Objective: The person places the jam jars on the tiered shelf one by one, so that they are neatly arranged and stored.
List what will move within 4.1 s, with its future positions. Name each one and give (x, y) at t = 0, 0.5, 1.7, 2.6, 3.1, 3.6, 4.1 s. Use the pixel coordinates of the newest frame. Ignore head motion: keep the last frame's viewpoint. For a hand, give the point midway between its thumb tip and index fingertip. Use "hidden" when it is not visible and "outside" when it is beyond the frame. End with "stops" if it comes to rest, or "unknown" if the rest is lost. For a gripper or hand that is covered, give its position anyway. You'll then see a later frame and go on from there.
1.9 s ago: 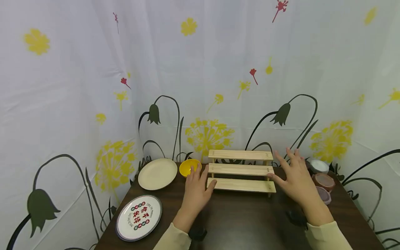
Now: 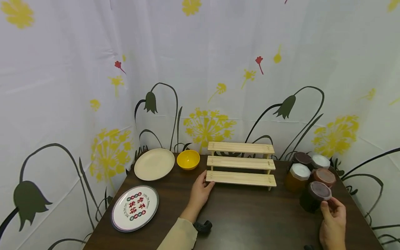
dark purple jam jar with purple lid: (315, 197) (316, 195) (318, 195) (298, 170) (256, 149) (238, 140) (229, 138)
right hand: (317, 196) (306, 195) (305, 195) (285, 167) (246, 148) (229, 141) (221, 140)

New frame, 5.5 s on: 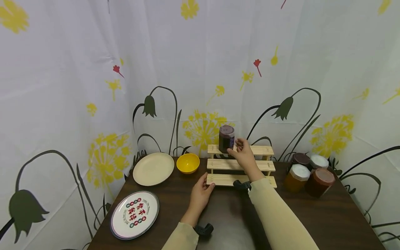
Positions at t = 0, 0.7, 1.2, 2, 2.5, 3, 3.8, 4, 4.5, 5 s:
right hand: (224, 143) (236, 149) (260, 150) (314, 160) (338, 167) (322, 176) (311, 180) (310, 181) (311, 181) (315, 180)

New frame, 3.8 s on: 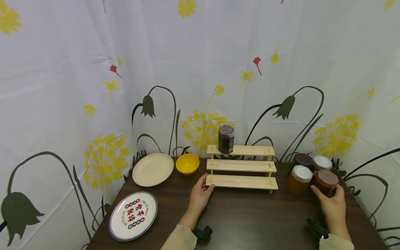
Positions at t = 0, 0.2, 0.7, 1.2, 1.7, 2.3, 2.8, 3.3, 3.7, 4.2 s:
red jam jar: (323, 183) (324, 183) (323, 183) (329, 184) (345, 185) (354, 180) (326, 170) (286, 164) (271, 153) (263, 144)
right hand: (313, 182) (313, 182) (313, 182) (318, 181) (335, 180) (344, 173) (315, 164) (274, 161) (260, 152) (253, 146)

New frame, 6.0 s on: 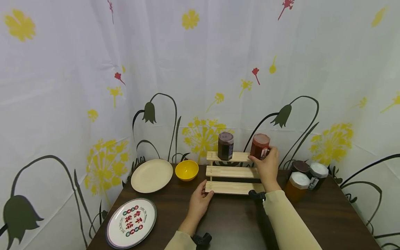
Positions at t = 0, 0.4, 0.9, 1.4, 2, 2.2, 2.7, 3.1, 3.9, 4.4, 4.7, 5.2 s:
right hand: (250, 151) (250, 152) (254, 158) (275, 167) (295, 180) (294, 183) (288, 184) (288, 185) (286, 187) (286, 185) (288, 184) (291, 182)

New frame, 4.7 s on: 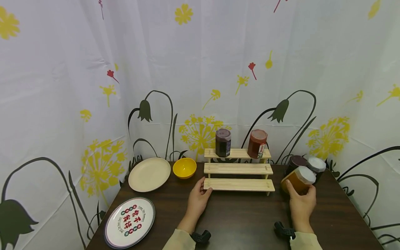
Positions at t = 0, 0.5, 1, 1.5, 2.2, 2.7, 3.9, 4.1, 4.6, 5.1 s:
amber jam jar with white lid: (299, 180) (302, 180) (295, 179) (268, 175) (241, 171) (231, 163) (229, 162) (229, 161) stops
right hand: (286, 179) (289, 177) (282, 177) (257, 175) (232, 173) (222, 168) (220, 165) stops

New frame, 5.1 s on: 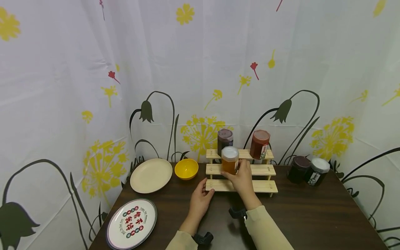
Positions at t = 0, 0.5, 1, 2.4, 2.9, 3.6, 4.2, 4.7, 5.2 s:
dark jam jar with white lid: (317, 172) (317, 172) (317, 172) (317, 172) (317, 172) (318, 171) (318, 171) (320, 172) (325, 173)
right hand: (221, 167) (230, 165) (260, 162) (317, 175) (311, 172) (306, 172) (305, 172) (307, 173) (311, 173)

